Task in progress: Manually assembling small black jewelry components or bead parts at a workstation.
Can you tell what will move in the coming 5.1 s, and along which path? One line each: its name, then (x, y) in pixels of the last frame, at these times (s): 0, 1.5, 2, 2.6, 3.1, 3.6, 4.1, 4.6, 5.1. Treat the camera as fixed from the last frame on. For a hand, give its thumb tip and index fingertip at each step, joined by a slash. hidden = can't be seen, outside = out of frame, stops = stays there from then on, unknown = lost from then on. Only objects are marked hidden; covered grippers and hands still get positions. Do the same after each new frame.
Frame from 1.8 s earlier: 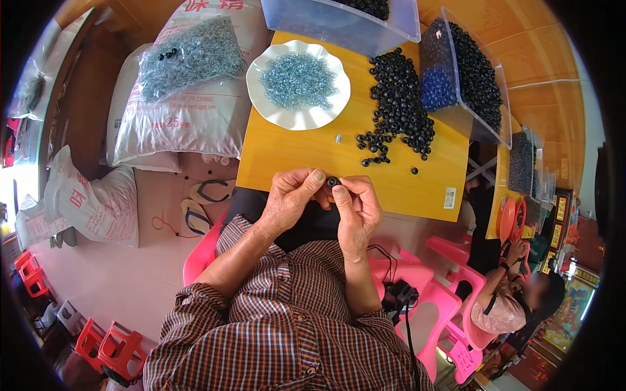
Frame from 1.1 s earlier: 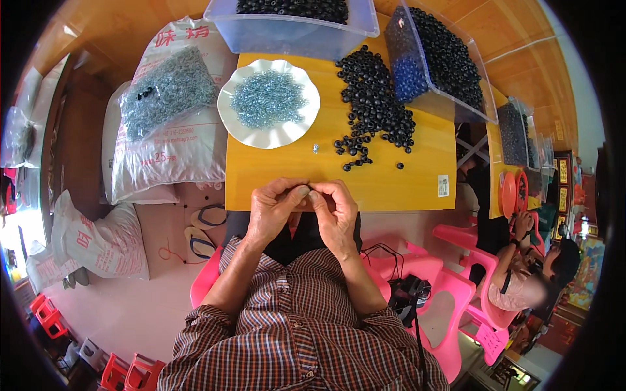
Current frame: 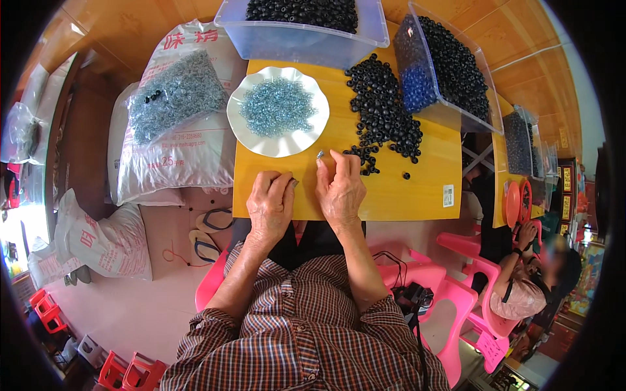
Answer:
tangled clump of small metal springs: (321, 153) hidden hidden (326, 166) (314, 170) (317, 168) hidden hidden hidden
right hand: (324, 162)/(331, 155) (324, 146)/(308, 124) (320, 150)/(309, 138) (330, 167)/(330, 156) (341, 170)/(341, 161) (322, 169)/(324, 163) (368, 164)/(369, 153) (346, 173)/(347, 166) (328, 170)/(326, 161)

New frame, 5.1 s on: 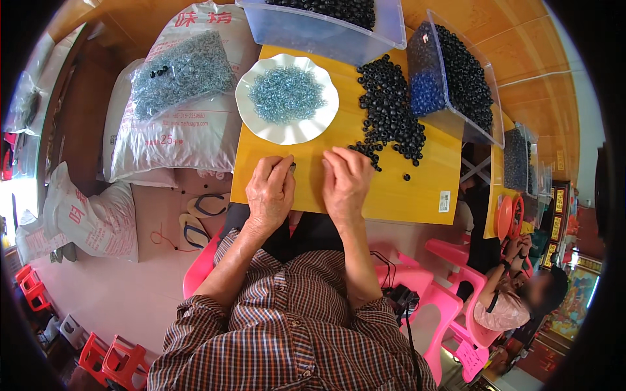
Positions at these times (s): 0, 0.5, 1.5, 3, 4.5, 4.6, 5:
right hand: (331, 163)/(330, 153) (331, 174)/(347, 155) (329, 144)/(336, 139) (302, 130)/(300, 121) (304, 131)/(302, 126) stops

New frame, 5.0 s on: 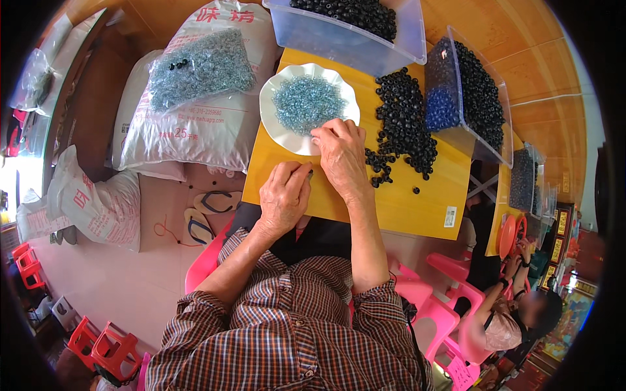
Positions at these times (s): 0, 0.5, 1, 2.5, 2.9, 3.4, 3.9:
small metal spring: hidden hidden hidden hidden hidden (323, 175) (346, 196)
right hand: (321, 139)/(317, 133) (319, 143)/(317, 140) (322, 147)/(321, 145) (353, 182)/(356, 171) (337, 184)/(341, 179) (329, 180)/(333, 179) (346, 202)/(351, 198)

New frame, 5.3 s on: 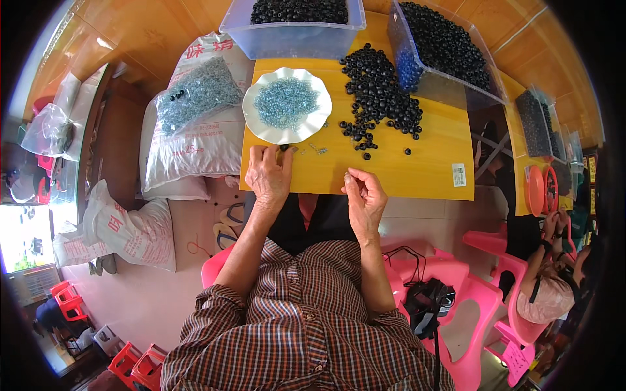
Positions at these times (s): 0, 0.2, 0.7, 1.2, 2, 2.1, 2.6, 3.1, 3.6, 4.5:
round black hollow bead: (285, 147) (284, 146) (281, 132) (279, 141) (281, 146) stops
round black hollow bead: hidden hidden hidden hidden (363, 148) (363, 148) (363, 148) (361, 152) (348, 155) (350, 159)
small metal spring: (347, 171) (346, 172) (345, 171) (346, 170) (346, 176) (348, 177) (369, 175) stops
left hand: (290, 151)/(278, 149) (289, 149)/(277, 147) (285, 136)/(276, 135) (282, 146)/(278, 140) (275, 159)/(274, 145) (274, 159)/(271, 145) (349, 158)/(352, 147) (357, 157)/(360, 148) (340, 157)/(346, 151) (339, 157)/(350, 150)
right hand: (349, 177)/(350, 171) (347, 178)/(349, 171) (346, 178)/(348, 171) (348, 177)/(349, 170) (348, 183)/(350, 176) (350, 184)/(352, 177) (371, 181)/(372, 176) stops

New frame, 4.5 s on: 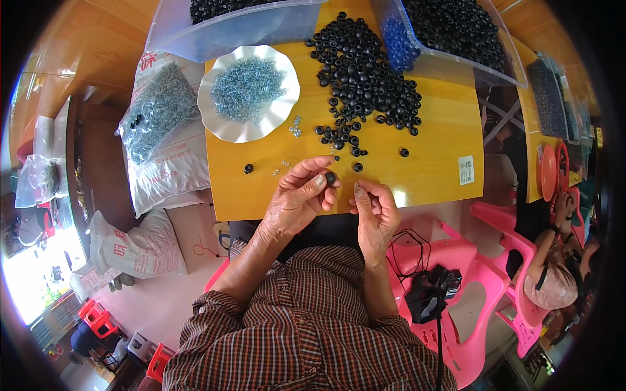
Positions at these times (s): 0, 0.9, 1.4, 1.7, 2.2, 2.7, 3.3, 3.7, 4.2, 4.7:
round black hollow bead: (331, 178) (337, 183) (339, 188) (341, 190) (342, 195) (344, 202) (326, 202) (316, 196) (305, 189) (300, 183)
small black plug: (336, 157) (336, 157) (336, 157) (336, 157) (336, 157) (336, 157) (336, 157) (336, 157) (336, 157) (332, 174)
small metal spring: (357, 185) (353, 194) (350, 195) (346, 197) hidden hidden hidden hidden hidden hidden
left hand: (317, 176)/(329, 164) (326, 188)/(334, 174) (329, 189)/(336, 178) (331, 191)/(339, 180) (335, 196)/(341, 185) (337, 205)/(345, 196) (316, 202)/(327, 194) (306, 198)/(318, 188) (296, 191)/(308, 181) (291, 186)/(304, 173)
right hand: (359, 191)/(361, 184) (355, 199)/(358, 192) (351, 202)/(354, 193) (351, 201)/(353, 193) (349, 204)/(353, 196) (346, 207)/(353, 208) (346, 200)/(347, 198) (350, 176)/(352, 169) (344, 162)/(346, 157) (342, 177)/(341, 163)

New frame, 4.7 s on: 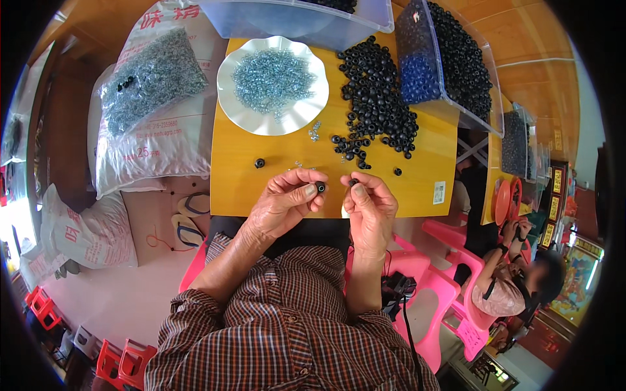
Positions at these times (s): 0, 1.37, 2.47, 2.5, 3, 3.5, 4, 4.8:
round black hollow bead: (320, 187) (324, 186) (328, 188) (328, 188) (328, 189) (328, 191) (328, 196) (325, 197)
small black plug: (353, 183) (338, 192) (332, 195) (332, 195) (332, 195) (330, 196) stops
left hand: (310, 188)/(322, 177) (312, 186)/(325, 175) (317, 190)/(326, 177) (317, 190)/(326, 177) (318, 191)/(327, 178) (317, 192)/(327, 180) (319, 196)/(328, 188) (318, 196)/(325, 190)
right hand: (358, 186)/(355, 174) (344, 197)/(343, 182) (336, 200)/(339, 193) (336, 200)/(339, 193) (335, 199)/(338, 192) (334, 199)/(337, 194) (336, 201)/(339, 197) (330, 201)/(332, 203)

